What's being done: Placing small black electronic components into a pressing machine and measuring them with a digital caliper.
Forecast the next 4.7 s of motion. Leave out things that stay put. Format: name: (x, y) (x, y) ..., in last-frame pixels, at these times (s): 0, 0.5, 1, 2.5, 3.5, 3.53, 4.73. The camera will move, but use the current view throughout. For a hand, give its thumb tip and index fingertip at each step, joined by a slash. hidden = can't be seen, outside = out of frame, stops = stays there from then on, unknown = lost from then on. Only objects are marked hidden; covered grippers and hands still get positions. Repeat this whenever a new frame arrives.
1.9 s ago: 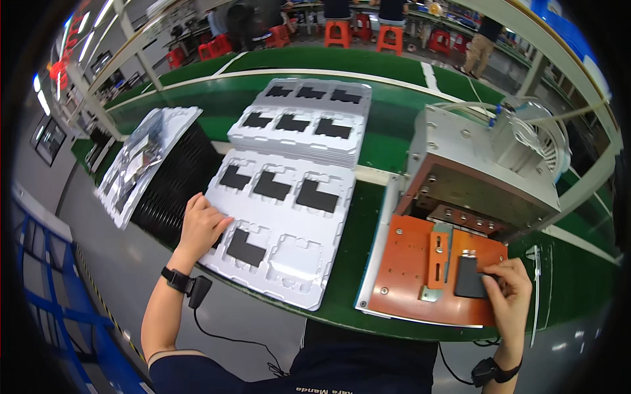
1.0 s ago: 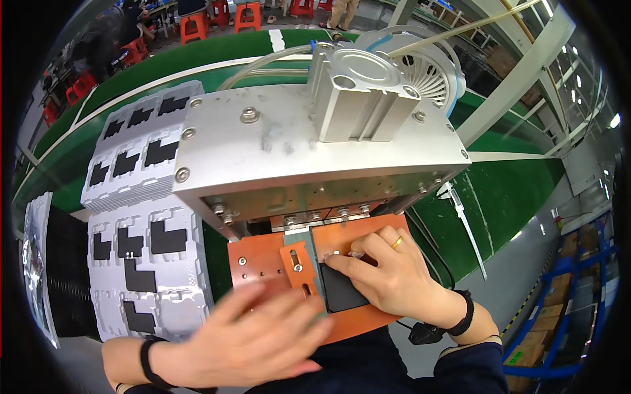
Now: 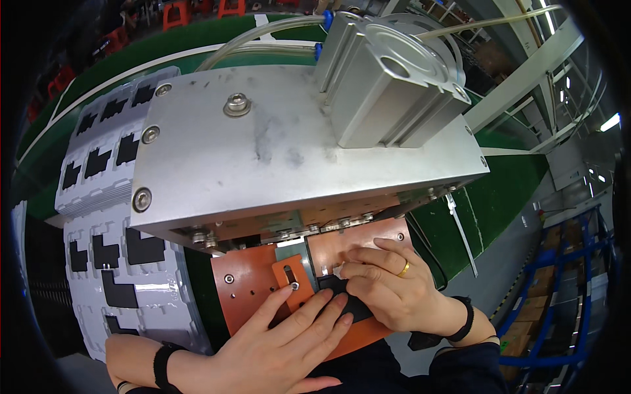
black L-shaped component: (349, 300) (349, 298) (349, 301) (338, 297) (342, 349) (329, 352) (93, 329)
black L-shaped component: (118, 293) (118, 293) (118, 293) (118, 293) (118, 293) (118, 293) (124, 266)
small white wipe: (338, 271) (353, 245) (341, 242) hidden hidden hidden hidden
left hand: (342, 381)/(342, 321) (342, 380)/(341, 321) (339, 382)/(339, 322) (324, 371)/(333, 299) (335, 368)/(334, 333) (315, 367)/(311, 334) (149, 302)/(134, 277)
right hand: (356, 290)/(348, 280) (359, 276)/(344, 268) (353, 282)/(327, 267) (353, 295)/(362, 278) (354, 352)/(381, 324) (355, 352)/(380, 314) (375, 292)/(382, 288)

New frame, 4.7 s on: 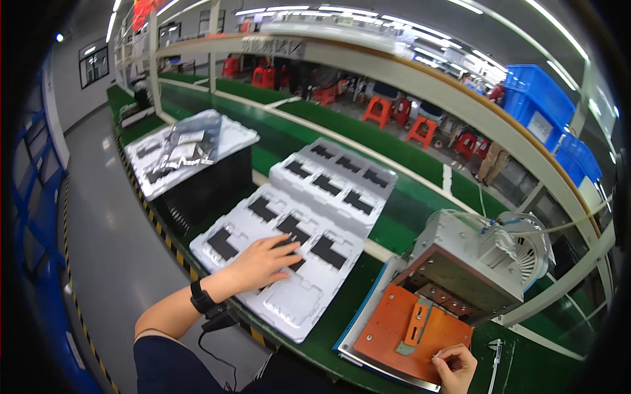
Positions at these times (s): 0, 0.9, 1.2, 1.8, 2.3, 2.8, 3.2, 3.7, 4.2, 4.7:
black L-shaped component: (289, 248) (273, 261) (374, 316) (417, 344) (421, 347) (411, 353) stops
small white wipe: hidden hidden (441, 356) (441, 346) (442, 338) (436, 331) (436, 323) (436, 322) (436, 321) (431, 329)
left hand: (286, 279)/(298, 260) (270, 272)/(290, 258) (361, 326)/(400, 311) (406, 357)/(433, 345) (388, 377)/(417, 353) (384, 391)/(411, 363) (385, 389)/(413, 362) unknown
right hand: (435, 359)/(441, 357) (426, 359)/(432, 358) (437, 354)/(444, 351) (418, 371)/(434, 357) (429, 360)/(438, 346) (424, 346)/(425, 332) (427, 343)/(429, 328) (427, 344)/(428, 329) (427, 344)/(428, 328) (430, 345)/(432, 338)

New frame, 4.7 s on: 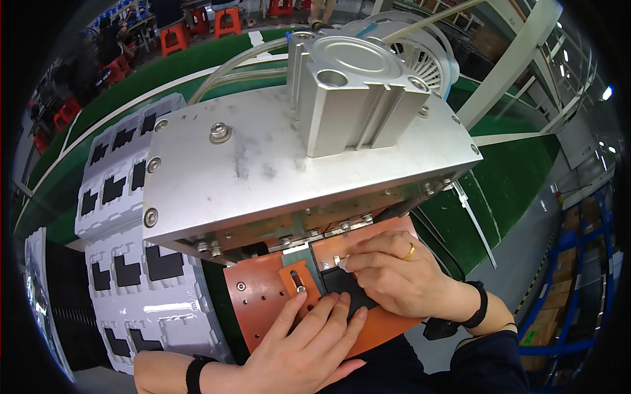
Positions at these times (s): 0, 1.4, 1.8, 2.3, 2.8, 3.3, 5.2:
black L-shaped component: (348, 291) (348, 293) (350, 290) (339, 267) (352, 282) hidden (307, 317)
small white wipe: (344, 264) (344, 253) (359, 251) (355, 249) hidden hidden hidden
left hand: (358, 363)/(357, 317) (356, 364)/(355, 318) (348, 364)/(355, 313) (351, 358)/(342, 295) (352, 355)/(347, 290) (350, 355)/(347, 293) (332, 325)/(330, 316)
right hand: (362, 286)/(356, 277) (358, 282)/(330, 269) (368, 291)/(355, 262) (365, 292)/(359, 270) (367, 296)/(360, 273) (369, 298)/(361, 274) (471, 217)/(477, 206)

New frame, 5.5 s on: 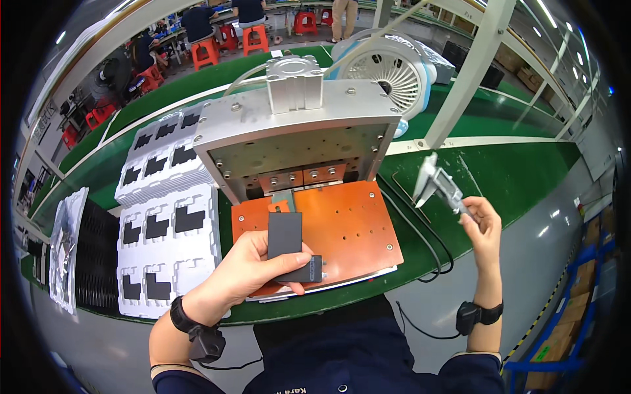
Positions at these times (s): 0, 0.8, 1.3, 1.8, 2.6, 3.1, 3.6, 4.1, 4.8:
black L-shaped component: (289, 247) (290, 251) (291, 252) (290, 252) (288, 251) (290, 253) (288, 255) (183, 276) (195, 284)
digital caliper: (449, 192) (380, 235) (381, 239) (381, 242) (378, 248) (382, 241) (380, 237) (475, 176) (458, 192)
left hand: (306, 256)/(309, 257) (307, 259)/(309, 261) (309, 260)/(310, 262) (310, 259)/(311, 263) (308, 257)/(309, 262) (309, 262)/(310, 265) (306, 264)/(309, 267) (175, 287)/(175, 266) (145, 292)/(134, 276)
right hand: (457, 219)/(463, 201) (386, 249)/(408, 232) (386, 251)/(408, 235) (385, 254)/(407, 237) (383, 258)/(404, 241) (385, 253)/(407, 236) (385, 251)/(408, 234) (476, 192)/(479, 189) (461, 200)/(464, 191)

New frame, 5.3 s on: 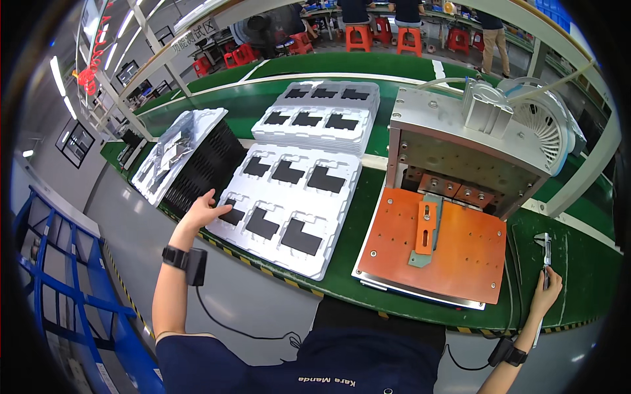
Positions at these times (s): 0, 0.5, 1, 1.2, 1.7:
black L-shaped component: (232, 214) (232, 214) (218, 204) (220, 204) (203, 185)
black L-shaped component: (300, 238) (300, 238) (296, 237) (297, 237) (283, 227)
white plastic component tray: (281, 203) (281, 201) (277, 196) (279, 198) (267, 185)
left hand: (227, 205)/(212, 191) (225, 199)/(220, 210) (183, 191)/(206, 194) (200, 215)/(219, 208) (202, 211)/(211, 198)

